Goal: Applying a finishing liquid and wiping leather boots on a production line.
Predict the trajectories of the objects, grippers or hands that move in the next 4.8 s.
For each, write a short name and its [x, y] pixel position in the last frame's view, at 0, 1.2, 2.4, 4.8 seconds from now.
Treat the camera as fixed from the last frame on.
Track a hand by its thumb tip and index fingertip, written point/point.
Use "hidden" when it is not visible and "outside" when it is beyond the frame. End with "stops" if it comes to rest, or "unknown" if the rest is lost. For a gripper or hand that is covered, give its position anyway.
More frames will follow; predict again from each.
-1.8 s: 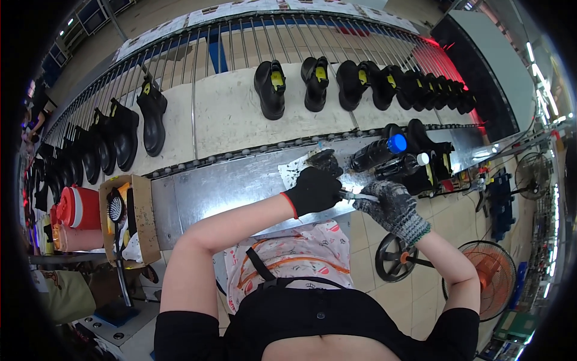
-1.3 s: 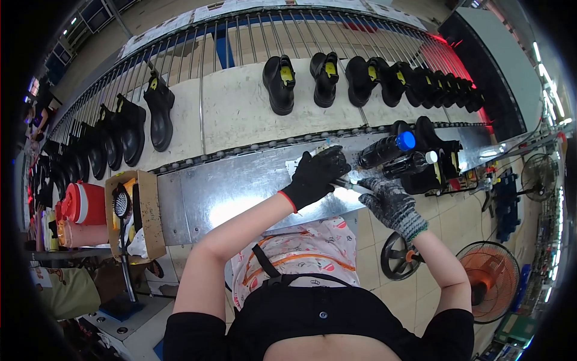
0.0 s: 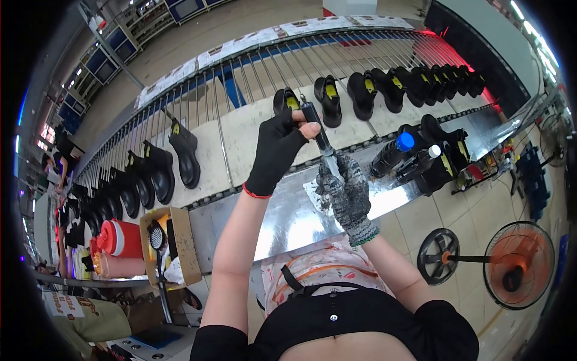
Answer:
syringe of black liquid: [321, 138] [326, 139] [337, 182] [413, 125]
left hand: [316, 127]/[316, 118] [297, 121]/[305, 109] [328, 194]/[329, 195] [391, 168]/[377, 149]
right hand: [326, 177]/[328, 160] [334, 181]/[316, 168] [339, 205]/[343, 199] [374, 162]/[397, 139]

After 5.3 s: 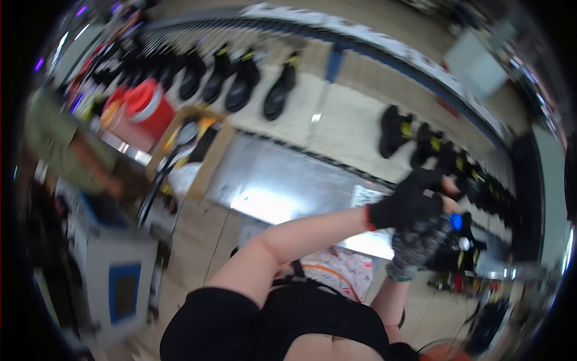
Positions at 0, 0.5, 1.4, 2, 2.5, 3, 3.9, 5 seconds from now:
syringe of black liquid: [460, 191] [465, 205] [437, 208] [421, 198] [453, 166] [463, 179] [477, 178] [430, 238]
left hand: [449, 210]/[452, 196] [445, 213]/[447, 204] [412, 191]/[415, 171] [406, 189]/[403, 184] [434, 155]/[431, 146] [437, 165]/[443, 153] [451, 162]/[451, 159] [352, 201]/[352, 201]
right hand: [428, 225]/[429, 211] [409, 210]/[420, 201] [416, 218]/[412, 212] [389, 212]/[410, 198] [410, 194]/[416, 186] [423, 196]/[412, 175] [436, 178]/[422, 171] [412, 249]/[409, 239]

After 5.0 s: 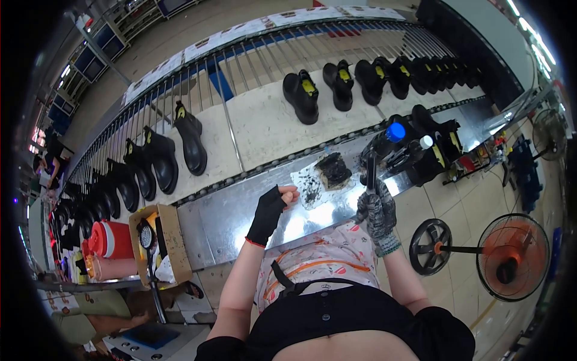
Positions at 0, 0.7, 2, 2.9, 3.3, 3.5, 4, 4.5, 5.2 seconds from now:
syringe of black liquid: [371, 176] [350, 193] [360, 193] [344, 194] stops
syringe partly filled with black liquid: hidden hidden hidden hidden [135, 239] [194, 233] [225, 196] [237, 195] [264, 217]
small blue needle tip: hidden hidden hidden hidden hidden hidden [182, 179] [215, 166] hidden
left hand: [288, 193]/[292, 190] [274, 208]/[279, 205] [145, 253]/[140, 253] [145, 259]/[138, 255] [122, 250]/[115, 243] [172, 240]/[164, 236] [210, 192]/[215, 188] [236, 201]/[237, 190] [262, 223]/[256, 216]
right hand: [370, 193]/[364, 184] [360, 206]/[362, 199] [363, 190]/[376, 173] [313, 213]/[309, 200] [287, 219]/[283, 199] [231, 237]/[219, 214] [251, 215]/[249, 200] [266, 211]/[257, 205] [277, 219]/[271, 207]

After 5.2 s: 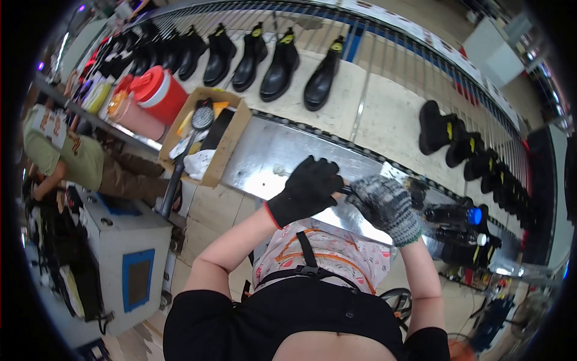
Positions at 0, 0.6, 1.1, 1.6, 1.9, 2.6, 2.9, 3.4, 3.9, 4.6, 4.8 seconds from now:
syringe partly filled with black liquid: [345, 190] [335, 212] [326, 179] [337, 168] [395, 183] [398, 184] [390, 181] [373, 174] [320, 150] [251, 151] [251, 151]
left hand: [338, 194]/[342, 185] [339, 208]/[328, 220] [325, 184]/[328, 178] [338, 178]/[338, 170] [391, 188]/[389, 179] [390, 189]/[391, 179] [386, 189]/[391, 182] [366, 182]/[369, 170] [318, 156]/[317, 148] [348, 185]/[351, 183] [345, 179]/[346, 178]
right hand: [355, 201]/[356, 188] [351, 215]/[351, 210] [377, 191]/[374, 185] [388, 198]/[378, 196] [399, 217]/[387, 218] [388, 226]/[379, 224] [386, 227]/[378, 225] [385, 221]/[377, 220] [384, 219]/[376, 217] [361, 179]/[353, 171] [350, 177]/[344, 169]

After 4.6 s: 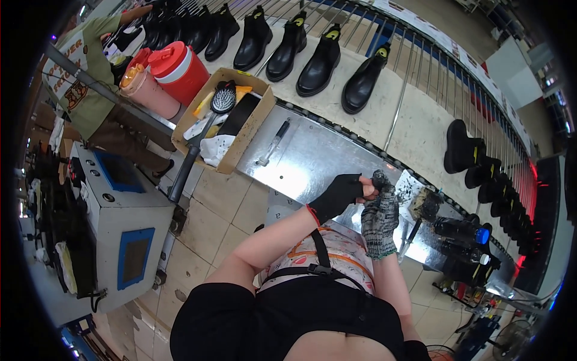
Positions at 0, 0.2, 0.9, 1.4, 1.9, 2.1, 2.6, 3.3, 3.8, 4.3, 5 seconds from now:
black leather ankle boot: [462, 267] [462, 267] [462, 267] [462, 267] [462, 267] [462, 267] [462, 267] [462, 267] [462, 267] [462, 267] [446, 326]
left hand: [370, 190]/[373, 189] [368, 184]/[368, 183] [331, 162]/[338, 157] [190, 132]/[189, 130] [322, 91]/[319, 84] [366, 86]/[354, 70] [365, 99]/[350, 75] [265, 137]/[259, 127] [267, 150]/[263, 140] [299, 147]/[294, 134] [277, 138]/[270, 124]
right hand: [382, 186]/[376, 177] [373, 183]/[367, 174] [384, 183]/[384, 168] [397, 220]/[397, 210] [401, 244]/[415, 239] [403, 246]/[411, 241] [397, 246]/[400, 242] [457, 282]/[462, 294] [426, 257]/[436, 261] [460, 277]/[463, 274] [455, 341]/[455, 349]

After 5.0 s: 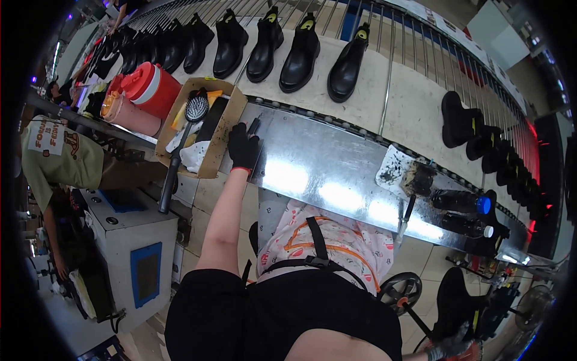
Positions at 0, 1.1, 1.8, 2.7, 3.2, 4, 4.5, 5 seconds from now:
syringe of black liquid: [407, 218] [407, 218] [407, 218] [407, 225] [421, 222] [410, 180] [405, 174] [397, 168]
black leather ankle boot: [455, 305] [312, 152] [324, 162] [323, 180] [324, 154] [349, 151] [350, 154] [340, 147]
left hand: [253, 134]/[244, 122] [210, 140]/[209, 130] [323, 167]/[324, 139] [373, 141]/[364, 167] [299, 84]/[326, 120] [285, 120]/[337, 150] [290, 124]/[342, 155] [277, 109]/[330, 136]
right hand: [469, 319]/[470, 327] [350, 199]/[369, 171] [404, 217]/[410, 213] [408, 224]/[415, 213] [421, 227]/[424, 217] [413, 220]/[408, 183] [411, 217]/[402, 177] [386, 226]/[394, 174]

